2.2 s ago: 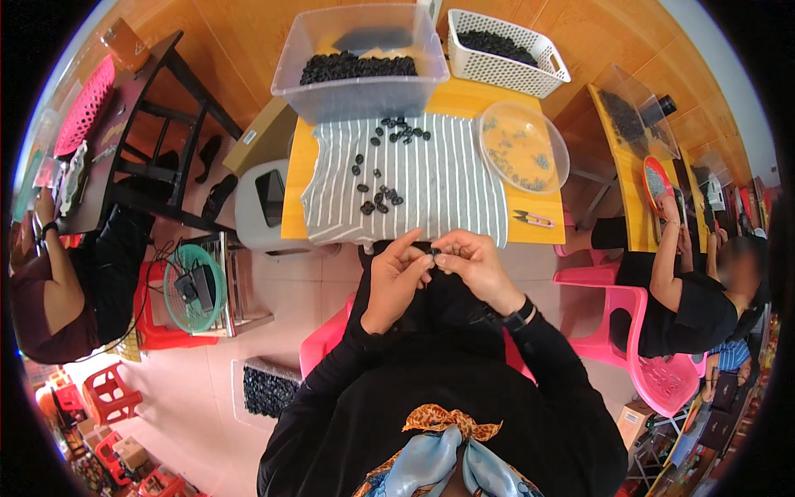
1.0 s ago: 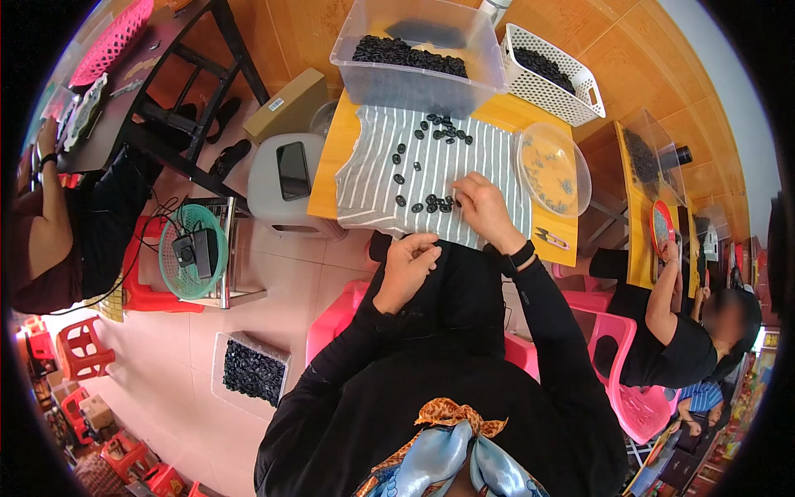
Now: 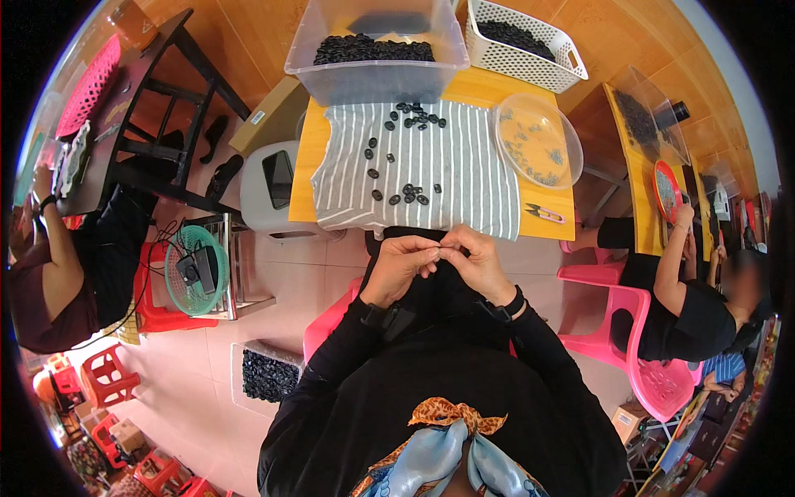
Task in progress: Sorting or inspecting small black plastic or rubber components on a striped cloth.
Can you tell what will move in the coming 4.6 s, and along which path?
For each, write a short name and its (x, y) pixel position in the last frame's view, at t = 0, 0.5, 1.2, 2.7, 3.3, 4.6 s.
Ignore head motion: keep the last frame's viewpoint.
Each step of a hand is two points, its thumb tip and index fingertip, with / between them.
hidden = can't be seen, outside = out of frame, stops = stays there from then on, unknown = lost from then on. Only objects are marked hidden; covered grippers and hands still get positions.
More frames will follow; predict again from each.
black oval plastic cap: (394, 199) (394, 199) (394, 199) (394, 199) (394, 199) (458, 212)
left hand: (431, 249)/(436, 245) (424, 238)/(428, 236) (428, 241)/(431, 231) (431, 243)/(436, 237) (427, 244)/(429, 234) (434, 243)/(435, 227)
right hand: (444, 250)/(445, 246) (450, 211)/(450, 209) (444, 231)/(443, 232) (439, 236)/(442, 241) (441, 240)/(437, 223) (464, 211)/(461, 212)

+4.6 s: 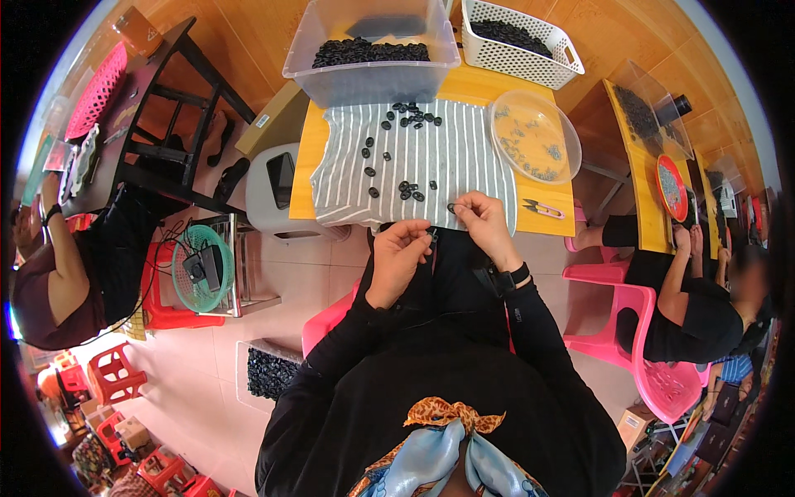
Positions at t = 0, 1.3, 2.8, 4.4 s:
small black plastic base piece: (430, 231) (439, 231) (449, 243) hidden
black oval plastic cap: (452, 207) (441, 226) (450, 239) hidden
left hand: (428, 238)/(429, 223) (435, 234)/(438, 218) (445, 245)/(449, 233) unknown
right hand: (459, 207)/(456, 208) (450, 223)/(445, 222) (457, 245)/(456, 233) (380, 197)/(377, 191)

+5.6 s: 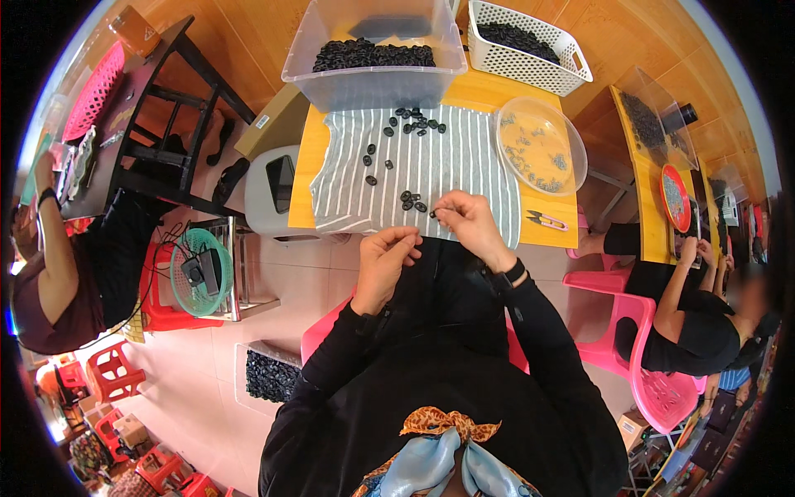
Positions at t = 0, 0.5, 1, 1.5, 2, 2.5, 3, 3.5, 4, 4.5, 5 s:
left hand: (411, 237)/(418, 231) (423, 239)/(430, 232) (415, 236)/(420, 233) (414, 235)/(418, 226) (433, 220)/(437, 211) (450, 211)/(453, 210) (455, 207)/(457, 207) (456, 206)/(460, 211) (460, 207)/(462, 215) (466, 214)/(466, 212) (458, 211)/(459, 218)
right hand: (438, 213)/(437, 211) (453, 202)/(448, 195) (453, 177)/(453, 175) (448, 180)/(449, 176) (456, 201)/(455, 208) (459, 209)/(459, 218) (464, 207)/(460, 214) (468, 210)/(467, 212) (471, 211)/(470, 211) (470, 211)/(469, 218) (468, 218)/(466, 219)

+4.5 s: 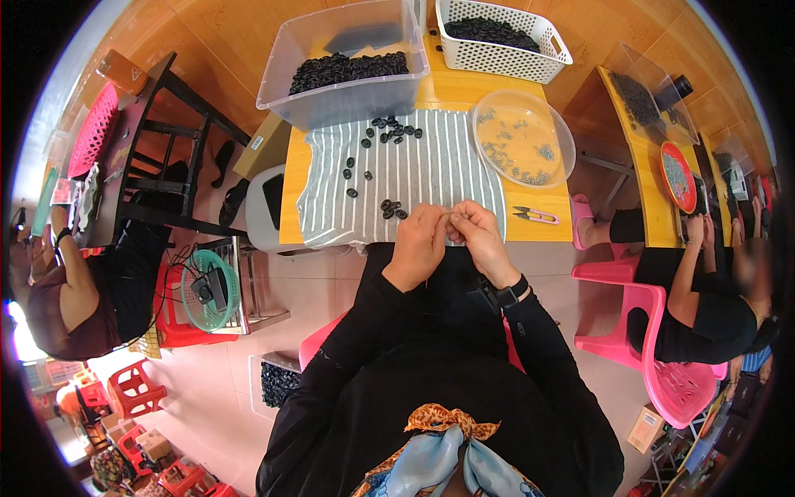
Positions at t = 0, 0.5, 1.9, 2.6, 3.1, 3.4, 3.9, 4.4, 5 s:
left hand: (445, 217)/(445, 215) (440, 214)/(442, 222) (412, 242)/(416, 229) (414, 251)/(418, 237) stops
right hand: (452, 214)/(451, 220) (451, 220)/(449, 222) (439, 235)/(439, 236) (428, 243)/(428, 244) (429, 244)/(430, 245) (427, 245)/(428, 246) (430, 245)/(431, 250) (427, 243)/(429, 249) (429, 237)/(424, 223)

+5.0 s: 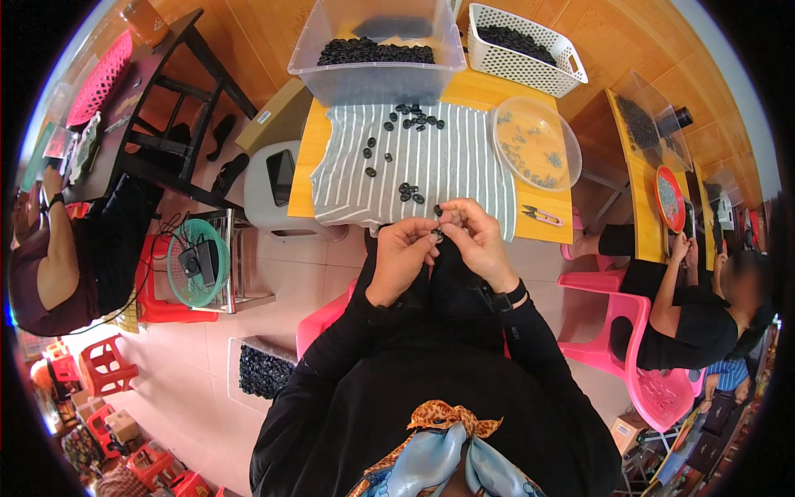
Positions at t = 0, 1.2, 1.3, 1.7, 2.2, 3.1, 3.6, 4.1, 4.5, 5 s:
black oval plastic cap: (437, 210) (437, 210) (437, 210) (435, 209) (460, 204) (440, 226) (435, 228) (437, 231) stops
left hand: (436, 235)/(440, 225) (425, 235)/(428, 227) (420, 236)/(423, 228) (418, 237)/(418, 231) (422, 237)/(424, 225) (432, 238)/(436, 218) (427, 235)/(430, 217) (429, 238)/(432, 222) (431, 240)/(434, 225) (434, 244)/(436, 228)
right hand: (448, 223)/(445, 208) (469, 208)/(466, 206) (467, 212)/(465, 205) (441, 215)/(442, 207) (469, 209)/(465, 203) (448, 225)/(442, 220) (438, 238)/(433, 223) (444, 239)/(440, 222) (445, 242)/(442, 225) (448, 244)/(443, 228)

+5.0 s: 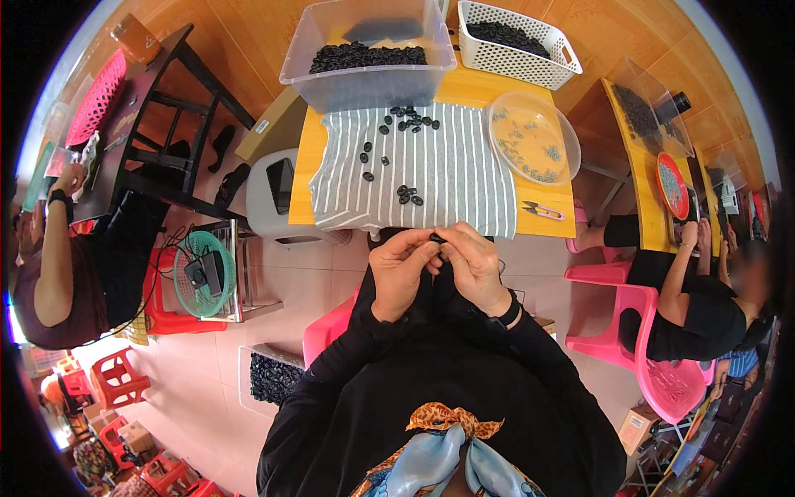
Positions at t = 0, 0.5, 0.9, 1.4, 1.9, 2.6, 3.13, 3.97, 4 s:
left hand: (433, 245)/(435, 230) (433, 244)/(435, 230) (431, 241)/(433, 226) (414, 234)/(414, 217) (390, 230)/(391, 216) (401, 208)/(400, 197) (404, 199)/(404, 186) (410, 194)/(409, 190) (409, 193)/(408, 189)
right hand: (448, 245)/(441, 230) (448, 244)/(441, 229) (446, 240)/(440, 226) (489, 156)/(483, 144) (418, 389)/(407, 368) (510, 395)/(503, 402) (454, 214)/(448, 208) (451, 215)/(452, 214) (451, 215)/(452, 215)

